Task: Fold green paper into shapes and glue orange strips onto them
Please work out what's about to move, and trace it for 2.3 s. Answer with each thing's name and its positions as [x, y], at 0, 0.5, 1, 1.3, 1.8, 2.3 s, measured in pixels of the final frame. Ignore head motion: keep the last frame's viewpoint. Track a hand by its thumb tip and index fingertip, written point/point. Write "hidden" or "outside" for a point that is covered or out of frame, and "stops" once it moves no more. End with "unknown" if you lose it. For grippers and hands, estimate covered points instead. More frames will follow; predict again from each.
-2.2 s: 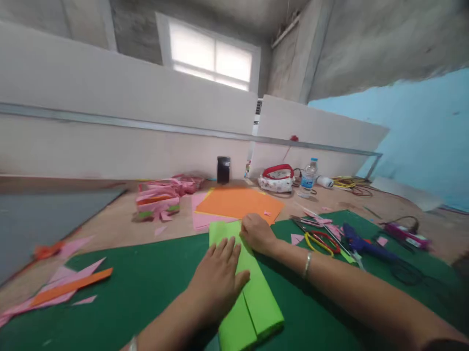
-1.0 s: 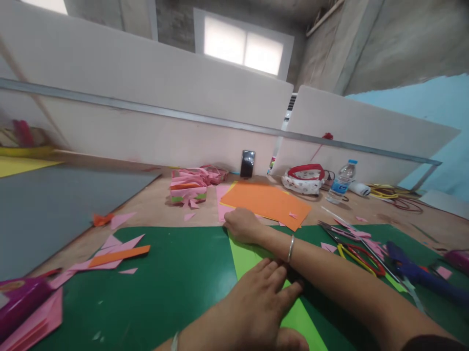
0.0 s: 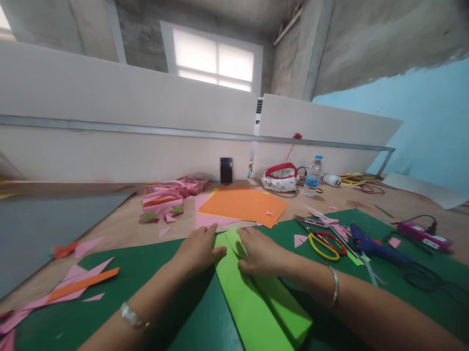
green paper sheet: [255, 288] [262, 283] [258, 287] [260, 288] [258, 287] [244, 267]
left hand: [223, 245]/[221, 232] [227, 235]/[220, 220] [227, 234]/[222, 237] [230, 233]/[230, 231] [233, 226]/[228, 204] [237, 249]/[230, 242]
right hand: [240, 267]/[236, 246] [267, 249]/[260, 252] [261, 258]/[260, 259] [262, 262]/[255, 259] [261, 260]/[258, 260] [266, 244]/[256, 239]

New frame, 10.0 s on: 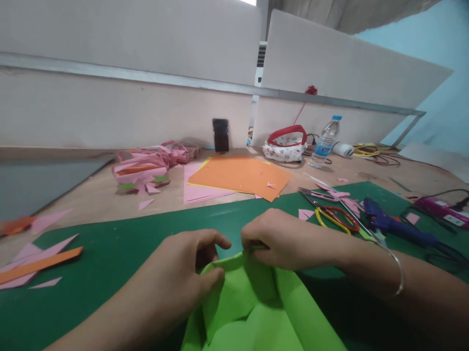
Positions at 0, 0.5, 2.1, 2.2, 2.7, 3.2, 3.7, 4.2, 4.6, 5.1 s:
green paper sheet: [255, 312] [260, 310] [270, 326] [270, 326] [278, 316] [240, 256] [234, 266] [240, 270] [241, 272] [252, 281]
right hand: [256, 255]/[251, 259] [252, 266]/[254, 269] [266, 269]/[262, 278] [264, 269]/[262, 278] [264, 263]/[265, 270] [267, 237]/[265, 242] [257, 257]/[257, 258] [256, 261]/[260, 266] [254, 262]/[264, 270] [246, 246]/[254, 229]

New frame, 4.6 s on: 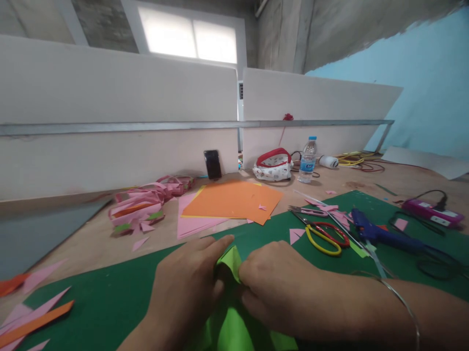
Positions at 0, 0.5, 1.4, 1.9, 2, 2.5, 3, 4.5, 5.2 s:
green paper sheet: [231, 307] [241, 316] [247, 320] [258, 331] [257, 330] [256, 315] [257, 307] [233, 284] [220, 255]
left hand: [206, 274]/[228, 244] [220, 272]/[227, 271] [206, 278]/[212, 290] [215, 273]/[215, 289] [217, 272]/[217, 289] [223, 265]/[201, 303] [210, 260]/[204, 269] [206, 242]/[203, 240] [214, 296]/[225, 304]
right hand: [244, 294]/[255, 302] [231, 278]/[240, 259] [259, 254]/[256, 260] [240, 261]/[242, 265] [234, 263]/[236, 267] [225, 267]/[226, 264] [226, 270]/[224, 269] [238, 249]/[241, 247] [240, 261]/[234, 231]

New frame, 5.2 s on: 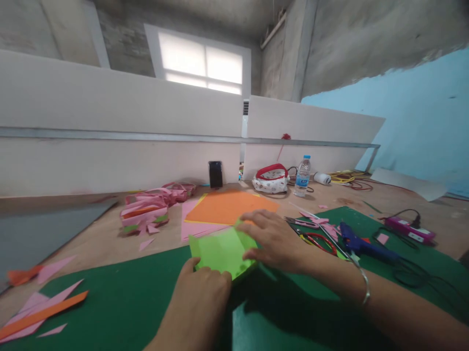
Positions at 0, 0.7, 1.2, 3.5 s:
green paper sheet: [224, 253] [219, 261] [219, 265] [222, 243]
left hand: [218, 288]/[226, 298] [209, 300]/[209, 305] [206, 301]/[207, 304] unknown
right hand: [241, 259]/[236, 234] [240, 285]/[240, 278] [248, 276]/[244, 277] [240, 273]/[239, 278]

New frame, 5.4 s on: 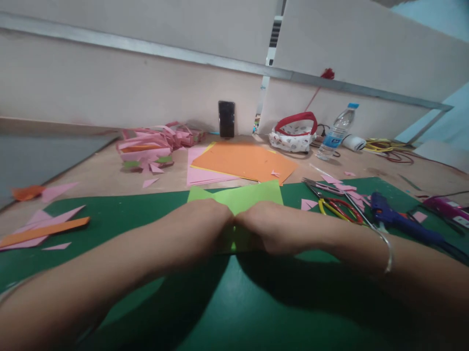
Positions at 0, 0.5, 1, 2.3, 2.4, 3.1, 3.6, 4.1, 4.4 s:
green paper sheet: [234, 205] [234, 222] [236, 221] [235, 183] [226, 188] [250, 200] [240, 195] [243, 190] [235, 189]
right hand: [263, 239]/[247, 241] [260, 228]/[245, 229] [256, 231]/[243, 226] [267, 217]/[258, 226] [264, 218]/[255, 228] [224, 251]/[213, 251] [220, 251]/[211, 246] [234, 225]/[229, 229] [235, 226]/[225, 205]

